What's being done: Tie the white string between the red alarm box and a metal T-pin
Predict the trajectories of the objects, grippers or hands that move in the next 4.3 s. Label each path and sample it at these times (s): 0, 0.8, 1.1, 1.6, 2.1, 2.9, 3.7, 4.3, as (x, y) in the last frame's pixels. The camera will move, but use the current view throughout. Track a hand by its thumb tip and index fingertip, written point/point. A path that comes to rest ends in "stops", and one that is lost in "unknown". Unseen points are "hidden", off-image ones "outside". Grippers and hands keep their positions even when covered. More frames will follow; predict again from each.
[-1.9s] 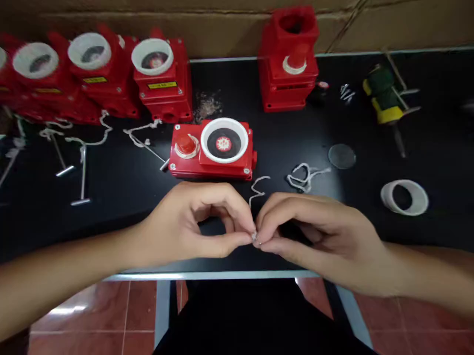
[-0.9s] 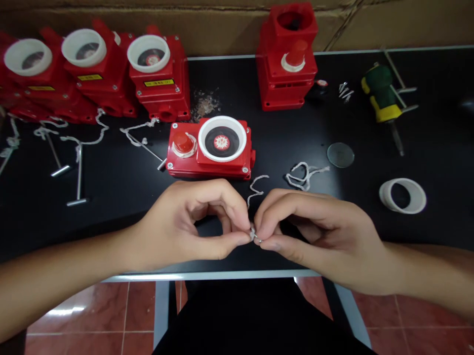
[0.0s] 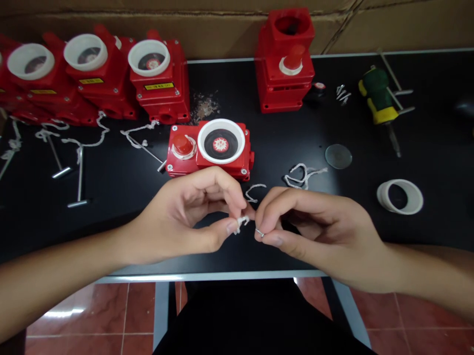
white string: (241, 221) (245, 225) (247, 226) stops
small silver screw: (260, 233) (258, 236) (258, 237) (258, 241) (257, 240) (252, 238) stops
left hand: (246, 228)/(242, 219) (242, 234)/(246, 224) (245, 235)/(245, 225) (245, 235)/(246, 225) (243, 236)/(246, 226) (244, 237)/(249, 225) (245, 238)/(246, 229) (253, 247)/(247, 235)
right hand: (256, 237)/(263, 240) (256, 242)/(262, 243) (257, 244)/(262, 246) (257, 247)/(261, 248) (258, 246)/(261, 248) (254, 240)/(251, 243) (248, 240)/(254, 241) (245, 243)/(249, 243)

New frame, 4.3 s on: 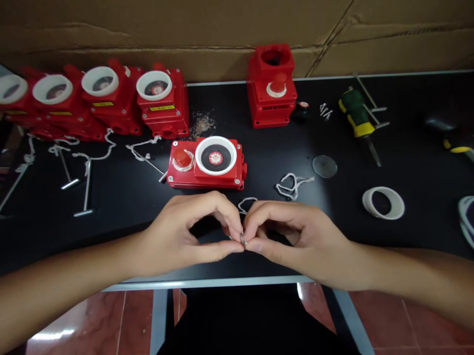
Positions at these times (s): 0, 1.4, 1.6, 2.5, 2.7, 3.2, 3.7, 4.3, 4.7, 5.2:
white string: (242, 236) (233, 248) (234, 249) (234, 250) (233, 250) (239, 243) (243, 241) (241, 244) (238, 241) (241, 243)
left hand: (247, 252)/(241, 240) (246, 246)/(240, 232) (245, 244)/(240, 231) (246, 248)/(242, 230) (246, 247)/(242, 230) (242, 247)/(241, 232) (245, 249)/(242, 236) (244, 253)/(241, 237) (238, 249)/(231, 235) (247, 246)/(232, 234)
right hand: (240, 247)/(243, 247) (234, 256)/(245, 246) (236, 255)/(246, 243) (232, 260)/(245, 245) (233, 259)/(243, 246) (236, 254)/(246, 243) (236, 256)/(248, 244) (235, 262)/(247, 253) (239, 256)/(251, 247) (240, 256)/(253, 253)

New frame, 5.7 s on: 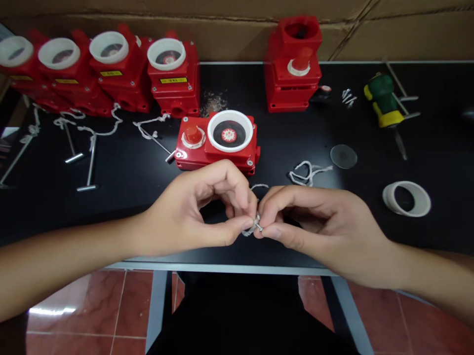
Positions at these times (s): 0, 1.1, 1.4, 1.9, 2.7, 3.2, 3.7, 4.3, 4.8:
white string: (253, 225) (255, 218) (254, 216) (254, 220) (257, 227) (254, 221) (258, 222) (260, 219) (261, 211)
small silver screw: (259, 227) (259, 225) (258, 223) (258, 222) (259, 232) (264, 228) (260, 227) (274, 222) (282, 228)
left hand: (258, 229)/(241, 212) (253, 228)/(243, 217) (251, 228)/(246, 217) (253, 227)/(247, 211) (257, 233)/(255, 223) (258, 230)/(267, 227) (260, 237)/(260, 230) (257, 227)/(255, 224) (255, 223)/(253, 220)
right hand: (246, 241)/(258, 233) (249, 237)/(259, 230) (247, 234)/(260, 230) (249, 231)/(252, 220) (257, 236)/(262, 240) (266, 231)/(266, 243) (259, 230)/(259, 237) (275, 221)/(277, 229) (275, 230)/(290, 231)

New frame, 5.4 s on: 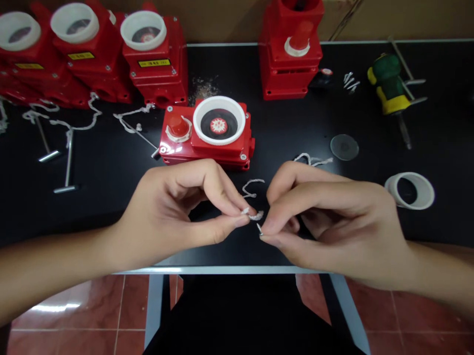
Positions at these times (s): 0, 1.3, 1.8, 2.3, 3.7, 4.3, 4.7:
white string: (253, 214) (249, 216) (250, 217) (255, 212) (257, 214) (255, 223) (253, 232)
small silver screw: (260, 230) (257, 220) (256, 223) (266, 232) (260, 219) (255, 224) (260, 231)
left hand: (251, 226)/(236, 228) (253, 230)/(245, 233) (252, 230)/(255, 226) (251, 222)/(252, 225) (250, 228)/(262, 229) (256, 232)/(274, 245) (254, 232)/(261, 235)
right hand: (257, 236)/(264, 239) (255, 230)/(260, 230) (254, 231)/(260, 230) (255, 253)/(269, 241) (261, 225)/(263, 226) (263, 229)/(256, 234) (268, 234)/(262, 248)

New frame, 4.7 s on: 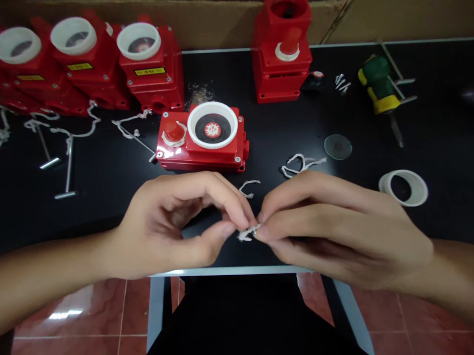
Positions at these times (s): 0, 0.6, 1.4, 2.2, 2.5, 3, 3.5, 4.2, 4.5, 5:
white string: (247, 233) (246, 238) (251, 244) (256, 248) (253, 240) (254, 239) (255, 242) (250, 229) (246, 196) (248, 232)
left hand: (248, 232)/(254, 235) (246, 233)/(247, 240) (248, 245)/(246, 248) (253, 251)/(253, 253) (252, 246)/(258, 238) (255, 261)/(266, 273) (259, 254)/(263, 259) (251, 241)/(235, 237) (251, 245)/(234, 237) (247, 245)/(237, 236)
right hand: (263, 234)/(257, 248) (254, 235)/(256, 243) (261, 252)/(256, 265) (260, 239)/(259, 256) (261, 244)/(260, 256) (263, 238)/(263, 261) (268, 244)/(265, 266) (270, 245)/(260, 254) (266, 242)/(252, 250) (267, 237)/(253, 242)

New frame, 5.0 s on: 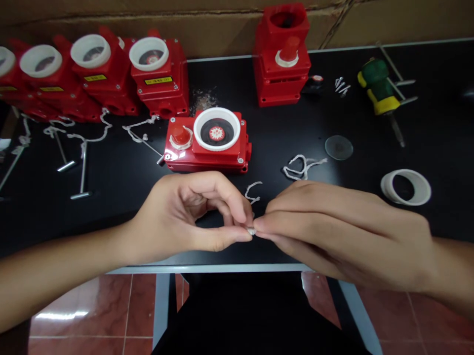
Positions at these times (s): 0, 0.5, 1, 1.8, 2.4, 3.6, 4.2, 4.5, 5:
white string: (252, 229) (252, 225) (253, 228) (249, 228) (249, 237) (250, 211) (252, 200) (251, 201) (253, 208)
small silver screw: hidden (253, 228) (252, 225) (251, 231) (251, 239) hidden hidden hidden (257, 209)
left hand: (251, 241)/(241, 231) (261, 238)/(254, 239) (261, 239)/(237, 238) (242, 230)/(242, 236) (238, 237)/(240, 242) (244, 235)/(252, 245) (239, 237)/(244, 251) (236, 232)/(240, 244) (249, 227)/(248, 224)
right hand: (269, 234)/(256, 238) (256, 230)/(261, 235) (253, 232)/(276, 238) (257, 228)/(285, 247) (255, 241)/(277, 265) (258, 235)/(275, 259) (256, 237)/(273, 264) (255, 234)/(272, 261) (263, 206)/(282, 232)

